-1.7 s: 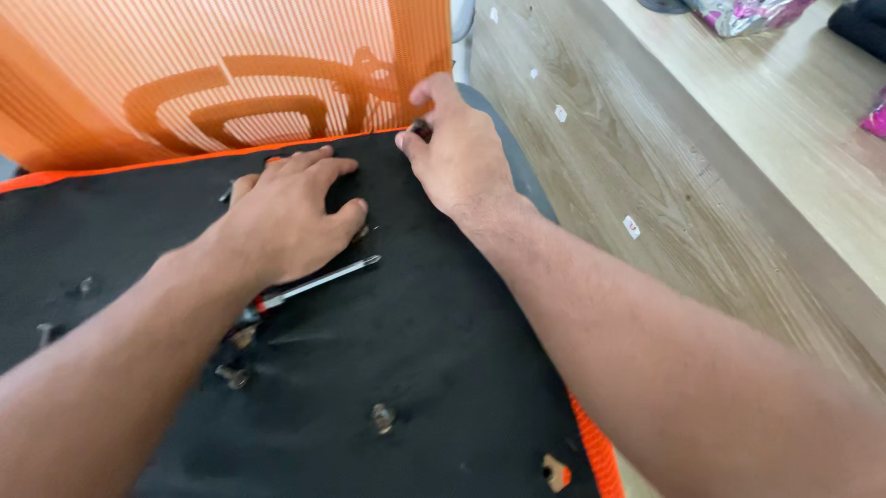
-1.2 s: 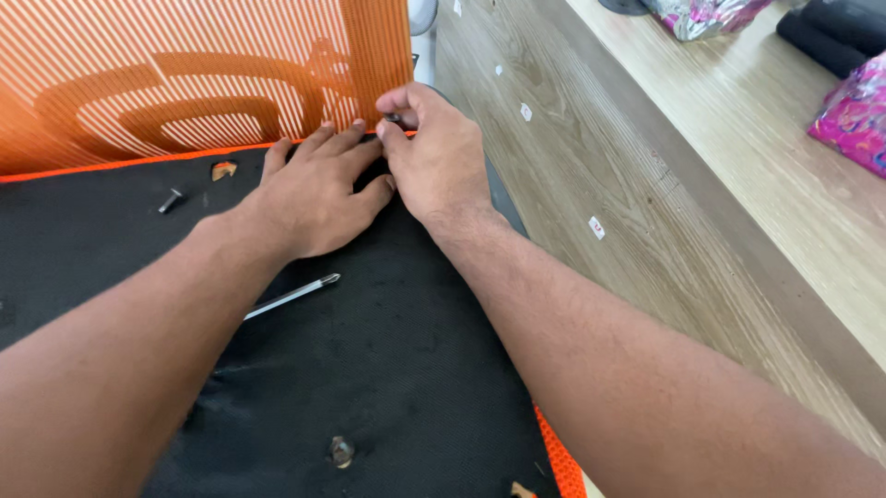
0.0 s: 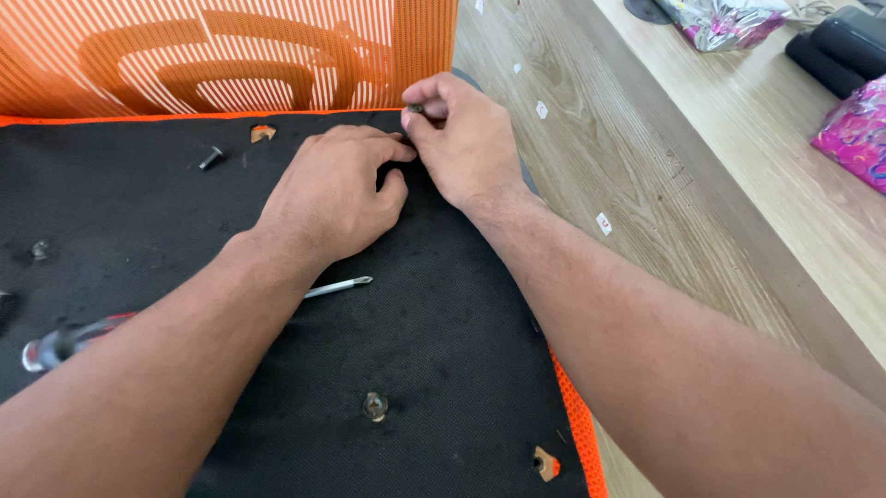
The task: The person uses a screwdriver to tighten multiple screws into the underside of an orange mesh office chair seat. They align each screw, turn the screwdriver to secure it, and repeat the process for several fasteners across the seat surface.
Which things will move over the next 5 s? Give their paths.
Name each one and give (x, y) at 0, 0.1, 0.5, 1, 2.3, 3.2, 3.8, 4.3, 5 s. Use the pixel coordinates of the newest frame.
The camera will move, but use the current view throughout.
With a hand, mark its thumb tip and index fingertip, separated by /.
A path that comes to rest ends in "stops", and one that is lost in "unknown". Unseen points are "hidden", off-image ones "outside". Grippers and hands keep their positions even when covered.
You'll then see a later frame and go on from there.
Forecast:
dark metal screw: (415, 109) (416, 111) (432, 108) hidden hidden (449, 88) (416, 101) (389, 111) (402, 103)
left hand: (398, 179)/(407, 159) (387, 174)/(395, 157) (400, 170)/(381, 120) (424, 169)/(429, 133) (423, 157)/(387, 108) (441, 163)/(422, 110) (385, 161)/(366, 132) (383, 165)/(367, 114) (366, 156)/(328, 110)
right hand: (409, 114)/(414, 99) (408, 116)/(413, 102) (425, 111)/(432, 98) (426, 106)/(435, 100) (411, 107)/(419, 100) (431, 92)/(448, 80) (379, 109)/(383, 96) (382, 120)/(381, 104) (397, 107)/(400, 98)

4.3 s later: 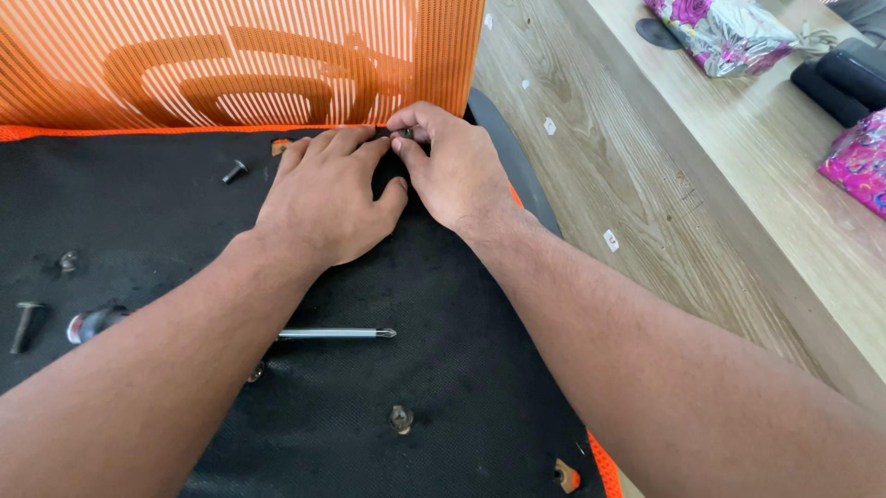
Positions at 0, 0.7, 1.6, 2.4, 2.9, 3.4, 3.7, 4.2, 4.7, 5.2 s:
dark metal screw: (404, 133) (417, 125) hidden (287, 133) (287, 142) hidden hidden hidden (281, 153) (283, 155)
left hand: (398, 185)/(383, 135) (381, 177)/(345, 131) (320, 188)/(290, 140) (286, 197)/(269, 146) (284, 200)/(268, 149) stops
right hand: (398, 142)/(397, 126) (412, 129)/(415, 120) (297, 128)/(313, 115) (283, 146)/(286, 126) (284, 154)/(290, 141) (282, 148)/(284, 139) (281, 149)/(282, 126) (288, 153)/(293, 149) (290, 150)/(279, 144) (286, 149)/(277, 143)

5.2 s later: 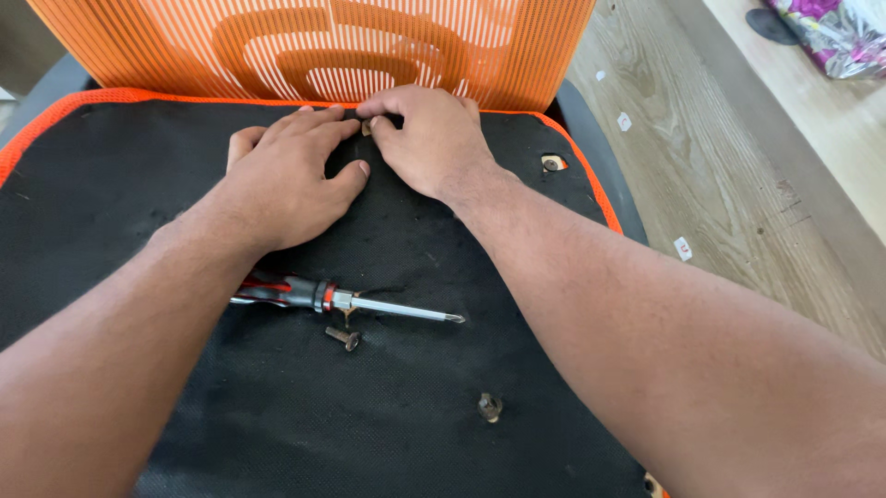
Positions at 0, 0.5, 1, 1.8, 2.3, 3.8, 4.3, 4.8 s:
left hand: (360, 174)/(348, 123) (353, 179)/(344, 126) (356, 178)/(345, 124) (359, 174)/(343, 119) (356, 173)/(338, 124) (361, 181)/(344, 129) (345, 164)/(340, 138) (342, 169)/(341, 147)
right hand: (370, 122)/(361, 115) (369, 130)/(376, 125) (366, 123)/(376, 96) (363, 125)/(395, 105) (353, 123)/(397, 95) (366, 120)/(403, 92) (369, 120)/(396, 89) (370, 125)/(405, 87)

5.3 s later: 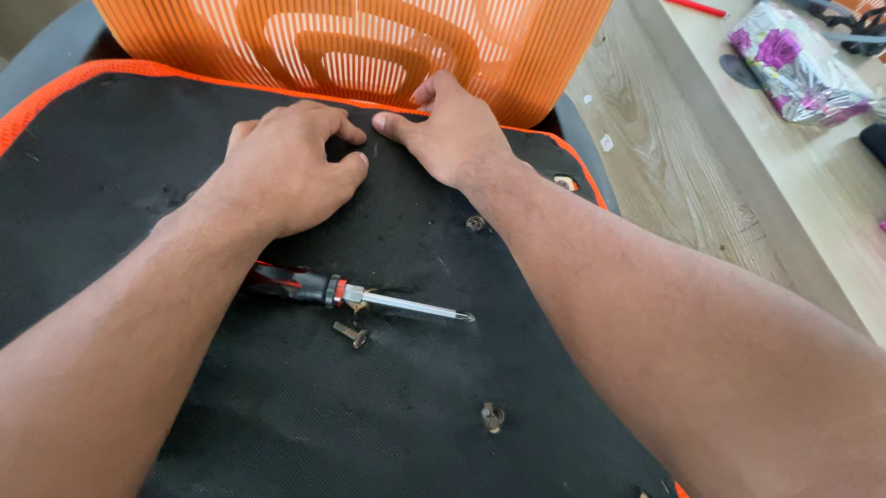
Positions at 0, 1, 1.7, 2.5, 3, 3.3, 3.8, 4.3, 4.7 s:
screwdriver with red and black handle: (336, 290) (336, 290) (312, 247) (563, 43) (448, 38) (492, 51) (510, 54) (445, 39) (408, 29)
left hand: (358, 166)/(354, 141) (363, 162)/(357, 125) (306, 62)/(314, 65) (417, 132)/(410, 104) (430, 140)/(433, 113) (447, 150)/(453, 103) (459, 152)/(456, 110) (410, 145)/(402, 120) (389, 143)/(384, 124)
right hand: (384, 127)/(426, 104) (376, 117)/(413, 89) (272, 287)/(280, 212) (544, 38)/outside (439, 63)/(467, 4) (477, 73)/(503, 29) (491, 74)/(521, 36) (431, 61)/(450, 19) (399, 62)/(427, 2)

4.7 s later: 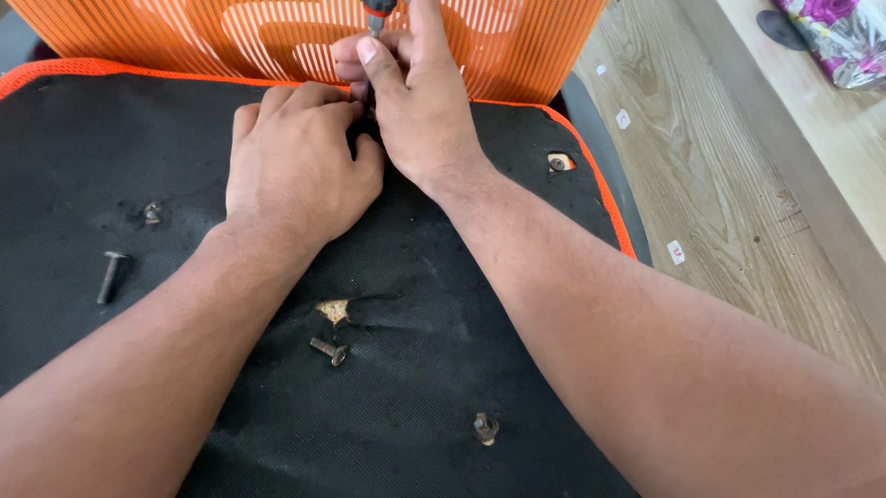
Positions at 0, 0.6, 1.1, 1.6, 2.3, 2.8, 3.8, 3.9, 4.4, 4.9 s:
screwdriver with red and black handle: (378, 11) (365, 25) outside outside outside outside (351, 5) (354, 4) (354, 4) outside
left hand: (365, 144)/(360, 121) (371, 144)/(359, 119) (370, 147)/(358, 115) (370, 146)/(356, 113) (365, 146)/(354, 117) (365, 148)/(352, 115) (362, 147)/(353, 115) (362, 148)/(354, 116) (366, 143)/(349, 122) (370, 162)/(358, 107)
right hand: (370, 50)/outside (356, 58)/(348, 49) (355, 58)/(351, 59) (361, 62)/(357, 55) (358, 66)/(360, 50) (358, 65)/(357, 54) (352, 63)/(351, 60) (349, 57)/(355, 54) (355, 54)/(360, 54) (354, 58)/(356, 43)

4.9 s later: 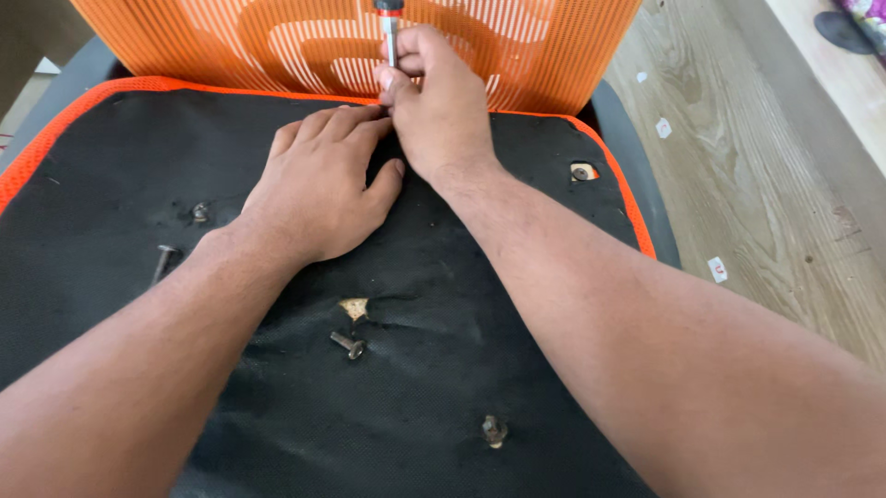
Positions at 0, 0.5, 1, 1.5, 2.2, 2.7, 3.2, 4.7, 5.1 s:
screwdriver with red and black handle: (389, 11) (411, 24) (399, 19) (404, 23) (381, 21) (389, 20) stops
right hand: (382, 70)/(385, 56) (399, 69)/(387, 35) (390, 71)/(378, 45) (395, 67)/(388, 35) (377, 75)/(380, 70) (383, 80)/(380, 72) (385, 79)/(386, 65) stops

